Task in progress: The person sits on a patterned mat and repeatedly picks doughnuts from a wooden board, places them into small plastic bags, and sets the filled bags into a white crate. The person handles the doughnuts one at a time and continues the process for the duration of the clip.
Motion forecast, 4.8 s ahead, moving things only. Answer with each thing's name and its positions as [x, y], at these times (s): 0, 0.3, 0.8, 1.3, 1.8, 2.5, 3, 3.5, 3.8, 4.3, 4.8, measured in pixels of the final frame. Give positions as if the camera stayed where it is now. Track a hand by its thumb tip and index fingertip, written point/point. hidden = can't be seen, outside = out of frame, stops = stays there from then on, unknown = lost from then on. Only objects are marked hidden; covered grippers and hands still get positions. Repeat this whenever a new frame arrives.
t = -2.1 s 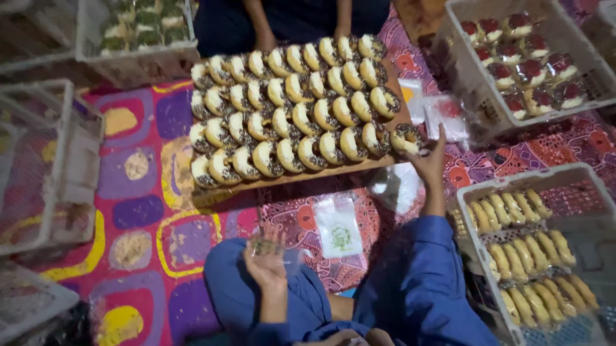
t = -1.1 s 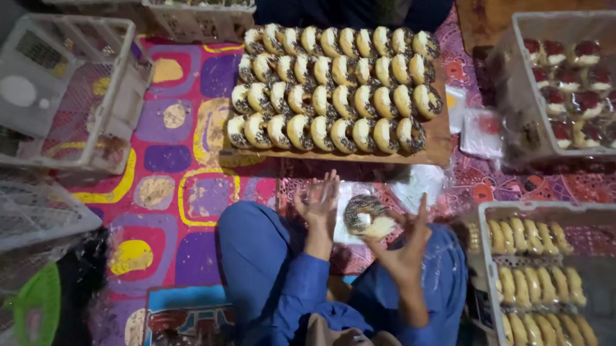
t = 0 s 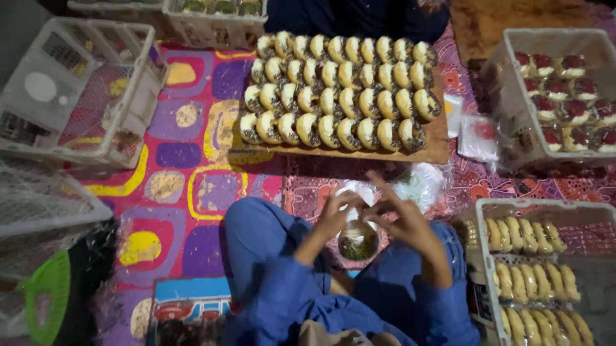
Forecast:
cream and chocolate sprinkle doughnut: [357, 240] [368, 200] [313, 213] [283, 220] [285, 220] [309, 190] stops
cream and chocolate sprinkle doughnut: [412, 135] [412, 135] [412, 135] [412, 135] [412, 135] [412, 135] [415, 130] [430, 128] [412, 167] [339, 183] [343, 188]
clear plastic bag with green logo: [357, 235] [368, 201] [314, 207] [283, 220] [285, 220] [309, 190] stops
clear plastic bag with green logo: hidden hidden hidden [352, 200] [352, 200] [352, 195] [321, 176] [311, 183] [320, 176] [335, 178] [343, 187]
left hand: [358, 201]/[357, 193] [364, 215]/[362, 210] [305, 178]/[303, 177] [268, 213]/[267, 214] [269, 223]/[264, 229] [370, 214]/[379, 208] [308, 166]/[314, 167] [290, 177]/[300, 173] [299, 172]/[313, 163] [311, 172]/[320, 156] [337, 192]/[334, 172]
right hand: [369, 225]/[372, 179] [370, 221]/[368, 207] [360, 216]/[350, 185] [296, 227]/[296, 217] [300, 229]/[299, 237] [368, 217]/[364, 202] [405, 142]/[434, 145] [410, 134]/[465, 132] [397, 181]/[461, 160] [338, 206]/[392, 171] [363, 196]/[396, 171]

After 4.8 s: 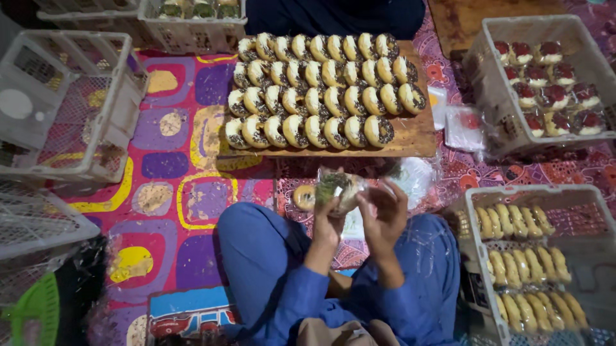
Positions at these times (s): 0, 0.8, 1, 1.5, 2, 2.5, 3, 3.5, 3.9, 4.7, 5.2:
cream and chocolate sprinkle doughnut: [338, 192] [345, 227] [305, 220] [278, 231] [306, 194] stops
cream and chocolate sprinkle doughnut: [379, 131] [379, 131] [379, 131] [379, 131] [379, 131] [379, 131] [394, 127] [396, 149] [319, 187] [352, 207] [298, 220]
clear plastic bag with green logo: [338, 191] [345, 226] [304, 215] [278, 232] [306, 195] stops
clear plastic bag with green logo: hidden hidden hidden [346, 208] [345, 210] [364, 204] [282, 192] [291, 186] [316, 183] [351, 209] [297, 214]
left hand: [332, 196]/[328, 175] [343, 218]/[343, 211] [295, 193]/[299, 192] [264, 231]/[259, 235] [299, 201]/[291, 190] [359, 207]/[357, 191] [263, 186]/[275, 183] [266, 182]/[282, 172] [298, 185]/[303, 159] [346, 225]/[342, 221] [287, 186]/[287, 187]
right hand: [358, 199]/[389, 171] [359, 211]/[366, 205] [375, 217]/[372, 187] [296, 234]/[298, 240] [348, 209]/[349, 209] [356, 215]/[371, 192] [401, 135]/[434, 127] [387, 159]/[438, 146] [324, 206]/[356, 163] [357, 226]/[356, 212] [340, 215]/[333, 175]

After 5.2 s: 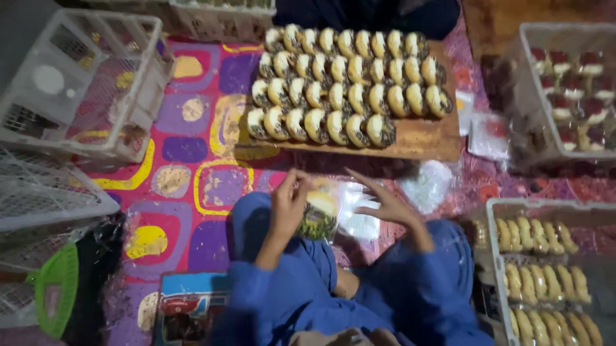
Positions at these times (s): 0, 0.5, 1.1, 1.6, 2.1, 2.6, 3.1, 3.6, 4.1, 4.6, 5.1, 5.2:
cream and chocolate sprinkle doughnut: [317, 214] [293, 218] [326, 187] [326, 187] [326, 187] [326, 187] [326, 187] [326, 187] [326, 187] [326, 187] [366, 218] [376, 226]
cream and chocolate sprinkle doughnut: [381, 131] [381, 131] [381, 131] [383, 134] [406, 129] [341, 184] [351, 193] [376, 206] [325, 216] [296, 222] [326, 189] [325, 189]
clear plastic bag with green logo: [317, 209] [293, 218] [326, 187] [326, 187] [326, 187] [326, 187] [326, 187] [326, 187] [326, 187] [326, 187] [366, 218] [376, 226]
clear plastic bag with green logo: hidden [360, 211] [362, 206] [308, 179] [305, 188] [335, 183] [349, 192] [371, 208] [323, 211] [295, 227] [326, 193] [324, 193]
left hand: [311, 180]/[310, 180] [284, 220]/[278, 226] [377, 215]/[380, 203] [293, 166]/[299, 166] [284, 179]/[302, 174] [319, 182]/[326, 159] [339, 195]/[331, 182] [370, 220]/[366, 212] [314, 181]/[317, 183] [280, 223]/[276, 226] [324, 177]/[325, 182] [326, 182]/[325, 188]
right hand: [358, 214]/[355, 174] [330, 222]/[327, 229] [378, 220]/[375, 202] [371, 146]/[397, 146] [387, 137]/[436, 128] [333, 203]/[375, 162] [357, 203]/[380, 167] [372, 225]/[371, 214] [357, 209]/[349, 179] [315, 233]/[321, 233] [328, 185]/[343, 186] [327, 185]/[340, 186]

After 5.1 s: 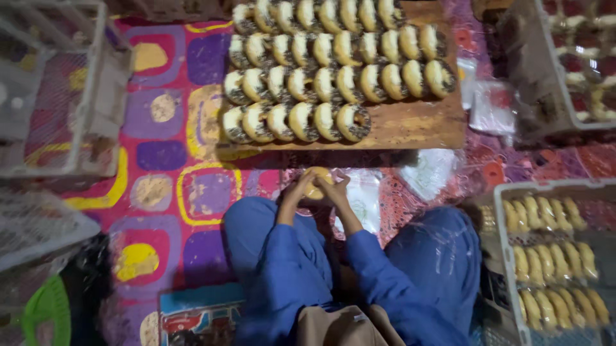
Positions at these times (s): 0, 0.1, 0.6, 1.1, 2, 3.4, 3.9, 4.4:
cream and chocolate sprinkle doughnut: hidden hidden [425, 297] outside hidden hidden hidden hidden
cream and chocolate sprinkle doughnut: hidden hidden [430, 285] outside hidden hidden hidden hidden
cream and chocolate sprinkle doughnut: [362, 215] [373, 223] [442, 272] outside hidden hidden hidden hidden
cream and chocolate sprinkle doughnut: [316, 183] [314, 183] [441, 258] outside hidden hidden hidden hidden
cream and chocolate sprinkle doughnut: [353, 122] [353, 122] [353, 122] [353, 122] [353, 122] [353, 122] [357, 118] [379, 127]
clear plastic bag with green logo: hidden hidden [425, 297] outside hidden hidden hidden hidden
clear plastic bag with green logo: hidden hidden [430, 285] outside hidden hidden hidden hidden
clear plastic bag with green logo: [362, 216] [373, 223] [443, 272] outside hidden hidden hidden hidden
clear plastic bag with green logo: [316, 183] [314, 183] [441, 258] outside hidden hidden hidden hidden
clear plastic bag with green logo: [359, 202] [359, 202] [359, 202] [359, 202] [367, 202] [365, 198] [279, 194] [293, 185]
left hand: [311, 170]/[313, 173] [314, 174]/[314, 178] [416, 316]/[422, 233] [497, 328]/[516, 265] [379, 238]/[378, 220] [375, 221]/[371, 201] [251, 186]/[273, 177] [265, 178]/[284, 170]
right hand: [317, 176]/[333, 174] [316, 178]/[330, 174] [414, 303]/[421, 292] outside/[591, 340] [505, 325]/[522, 303] [367, 202]/[377, 174] [358, 131]/[389, 115] [365, 134]/[416, 116]

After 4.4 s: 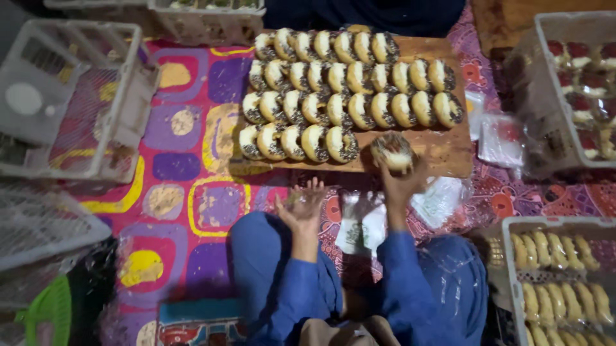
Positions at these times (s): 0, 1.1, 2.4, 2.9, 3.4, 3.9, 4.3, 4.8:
cream and chocolate sprinkle doughnut: [392, 153] [379, 273] [287, 249] [285, 243] [319, 204] [324, 206] stops
clear plastic bag with green logo: [302, 203] [378, 263] [288, 250] [285, 243] [319, 204] [324, 206] stops
clear plastic bag with green logo: hidden hidden [360, 227] [360, 227] [358, 229] [381, 227] [388, 233] [444, 240]
left hand: [276, 193]/[296, 187] [371, 256]/[366, 249] [270, 248]/[268, 252] [275, 241]/[272, 246] [306, 205]/[305, 206] [386, 248]/[390, 242] [393, 261]/[389, 241] [364, 216]/[362, 216]
right hand: [377, 159]/[430, 145] [407, 239]/[404, 215] [358, 247]/[359, 244] [298, 266]/[298, 243] [363, 224]/[365, 216] [374, 251]/[372, 226] [376, 247]/[375, 225] [421, 245]/[432, 222]

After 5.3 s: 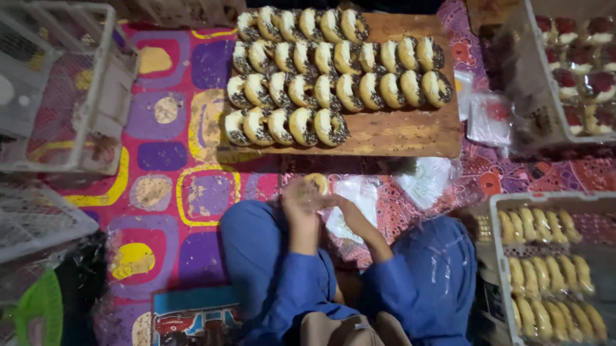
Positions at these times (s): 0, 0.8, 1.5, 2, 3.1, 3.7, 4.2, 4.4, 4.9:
cream and chocolate sprinkle doughnut: [330, 127] [360, 130] [338, 204] [327, 197] [336, 240] [281, 233] [313, 189] stops
clear plastic bag with green logo: [304, 197] [282, 204] [334, 199] [326, 199] [336, 248] [281, 235] [313, 189] stops
clear plastic bag with green logo: hidden hidden hidden hidden [358, 213] [358, 213] [349, 211] [354, 212] [377, 204]
left hand: [295, 181]/[301, 179] [264, 198]/[272, 193] [309, 193]/[319, 179] [331, 204]/[329, 179] [326, 246]/[327, 243] [268, 235]/[261, 242] [303, 190]/[300, 192] [300, 194]/[298, 186] [377, 241]/[386, 224]
right hand: [329, 200]/[323, 194] [341, 142]/[389, 127] [332, 225]/[384, 185] [368, 225]/[389, 195] [378, 214]/[380, 202] [301, 234]/[303, 238] [349, 220]/[348, 208] [343, 227]/[343, 219] [366, 223]/[370, 200]

